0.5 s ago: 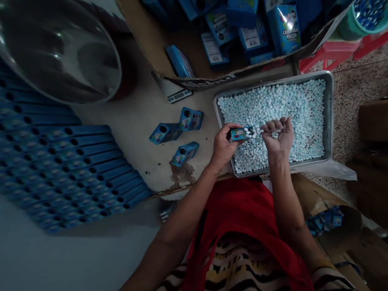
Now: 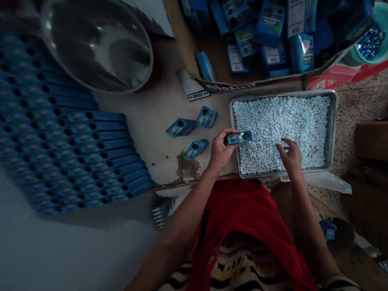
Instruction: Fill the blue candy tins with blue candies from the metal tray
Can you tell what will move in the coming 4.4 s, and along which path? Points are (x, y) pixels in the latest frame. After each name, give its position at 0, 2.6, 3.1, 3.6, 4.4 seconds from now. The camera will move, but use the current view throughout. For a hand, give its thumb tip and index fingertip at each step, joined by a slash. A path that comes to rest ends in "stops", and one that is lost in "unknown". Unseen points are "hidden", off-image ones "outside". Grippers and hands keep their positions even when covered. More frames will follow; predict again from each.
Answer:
blue candy tin: (239, 138) hidden hidden hidden (166, 131)
pair of blue candy tins: (207, 117) (159, 110) stops
blue candy tin: hidden hidden outside outside (261, 83)
blue candy tin: hidden hidden (240, 11) (240, 19) (256, 108)
left hand: (243, 144)/(239, 133) (140, 99)/(132, 88) (205, 9)/outside (199, 18)/outside (246, 55)/(254, 90)
right hand: (278, 145)/(281, 142) (273, 29)/(277, 23) outside/(242, 20) (240, 6)/(241, 25) (247, 90)/(254, 74)

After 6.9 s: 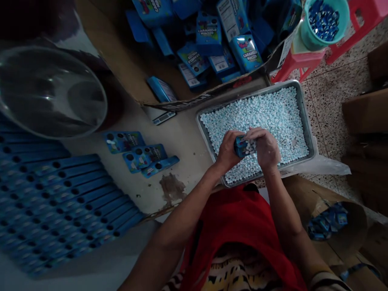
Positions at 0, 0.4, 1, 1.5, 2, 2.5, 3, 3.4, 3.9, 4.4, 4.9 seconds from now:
blue candy tin: (244, 142) (227, 136) (235, 132) (232, 134) (234, 138) (227, 132) (221, 134) (230, 143) (231, 138) (163, 136) (156, 123)
blue candy tin: (246, 150) (228, 147) (236, 142) (234, 144) (235, 147) (229, 142) (225, 144) (231, 152) (235, 149) (185, 142) (182, 137)
left hand: (244, 151)/(242, 136) (235, 153)/(226, 133) (240, 152)/(235, 131) (231, 146)/(231, 132) (236, 149)/(235, 133) (230, 146)/(224, 129) (229, 149)/(219, 132) (230, 150)/(231, 136) (239, 154)/(228, 135) (195, 148)/(168, 132) (162, 125)/(162, 126)
right hand: (271, 138)/(252, 143) (241, 112)/(238, 113) (268, 123)/(265, 118) (273, 127)/(269, 128) (271, 128)/(251, 131) (256, 145)/(265, 139) (268, 123)/(256, 127) (251, 133)/(237, 140) (265, 138)/(263, 137) (187, 148)/(194, 137) (191, 137)/(188, 131)

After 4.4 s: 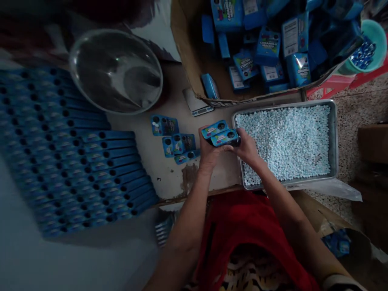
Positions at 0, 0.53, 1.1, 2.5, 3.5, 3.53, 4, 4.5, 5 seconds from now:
blue candy tin: (214, 130) (210, 118) (197, 120) (259, 145) (217, 157) (217, 154) (216, 159) stops
blue candy tin: (226, 139) (218, 133) (217, 133) (217, 133) (217, 133) (217, 133) (250, 139) (269, 147) (223, 130)
left hand: (233, 146)/(211, 126) (207, 119)/(203, 120) (203, 124)/(194, 116) (262, 148)/(261, 139) (223, 156)/(214, 145) (222, 152)/(214, 140) (247, 142)/(252, 133) (264, 150)/(268, 141) (227, 136)/(225, 125)
right hand: (223, 145)/(230, 135) (224, 134)/(223, 128) (274, 136)/(274, 133) (269, 146)/(265, 142) (266, 135)/(268, 137) (268, 133)/(270, 137) (294, 123)/(294, 132) (299, 128)/(297, 136) (282, 151)/(286, 151)

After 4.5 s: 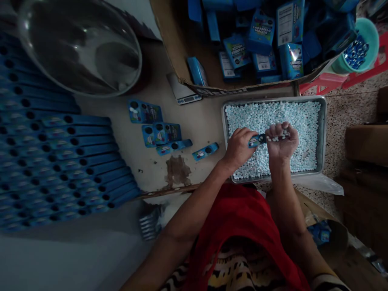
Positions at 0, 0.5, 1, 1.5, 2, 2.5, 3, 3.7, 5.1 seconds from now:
blue candy tin: (206, 151) (206, 151) (206, 151) (206, 151) (201, 150) (206, 148) (200, 137) (99, 122) (110, 129)
blue candy tin: (257, 141) (209, 121) (199, 124) (197, 126) (188, 127) (188, 127) (193, 126) (114, 122) (125, 131)
left hand: (252, 144)/(257, 135) (214, 127)/(211, 116) (197, 129)/(199, 120) (193, 133)/(197, 121) (194, 154)/(196, 151) (212, 150)/(212, 146) (198, 141)/(203, 132) (124, 126)/(91, 111) unknown
right hand: (287, 122)/(284, 130) (270, 146)/(275, 146) (204, 153)/(206, 152) (200, 138)/(201, 139) (204, 124)/(213, 126) (257, 144)/(258, 144) (236, 138)/(236, 137) (239, 111)/(240, 109) (217, 18)/outside

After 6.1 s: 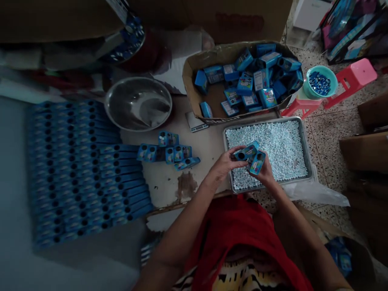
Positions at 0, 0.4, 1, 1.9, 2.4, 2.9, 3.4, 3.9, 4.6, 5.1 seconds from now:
blue candy tin: (245, 154) (241, 155) (250, 164) (232, 151) (232, 151) (251, 145) (251, 150) (252, 156) (249, 156) (240, 151)
blue candy tin: (257, 162) (263, 160) (257, 159) (239, 152) (242, 152) (257, 150) (254, 155) (255, 161) (252, 162) (244, 156)
left hand: (247, 163)/(245, 147) (244, 155)/(238, 151) (255, 159)/(246, 154) (233, 150)/(226, 149) (247, 151)/(236, 147) (257, 155)/(249, 141) (252, 161)/(251, 145) (250, 165)/(252, 148) (250, 166)/(249, 151) (244, 163)/(242, 148)
right hand: (248, 169)/(256, 152) (262, 175)/(263, 156) (263, 166)/(259, 168) (243, 166)/(242, 158) (268, 147)/(265, 143) (282, 148)/(279, 148) (280, 139)/(272, 142) (281, 134)/(270, 142) (271, 144)/(264, 152) (273, 149)/(265, 148)

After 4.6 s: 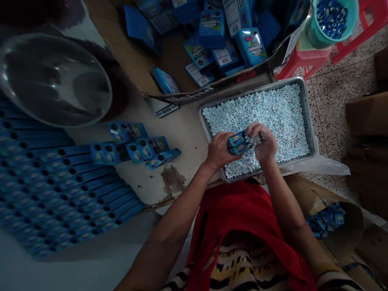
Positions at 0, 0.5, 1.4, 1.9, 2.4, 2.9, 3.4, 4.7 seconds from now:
blue candy tin: (238, 140) (225, 135) (232, 141) (226, 132) (230, 135) (226, 134) (232, 135) (239, 125)
blue candy tin: (241, 148) (230, 142) (236, 148) (230, 140) (233, 143) (228, 142) (238, 141) (237, 144)
left hand: (241, 153)/(237, 134) (232, 150)/(226, 131) (231, 153)/(231, 135) (232, 146)/(223, 128) (231, 150)/(226, 131) (233, 149)/(231, 130) (238, 152)/(234, 129) (239, 130)/(239, 119)
right hand: (262, 125)/(253, 138) (267, 131)/(257, 129) (257, 125)/(243, 134) (252, 146)/(251, 135) (257, 118)/(254, 120) (269, 130)/(258, 131) (248, 124)/(252, 112) (248, 132)/(241, 122)

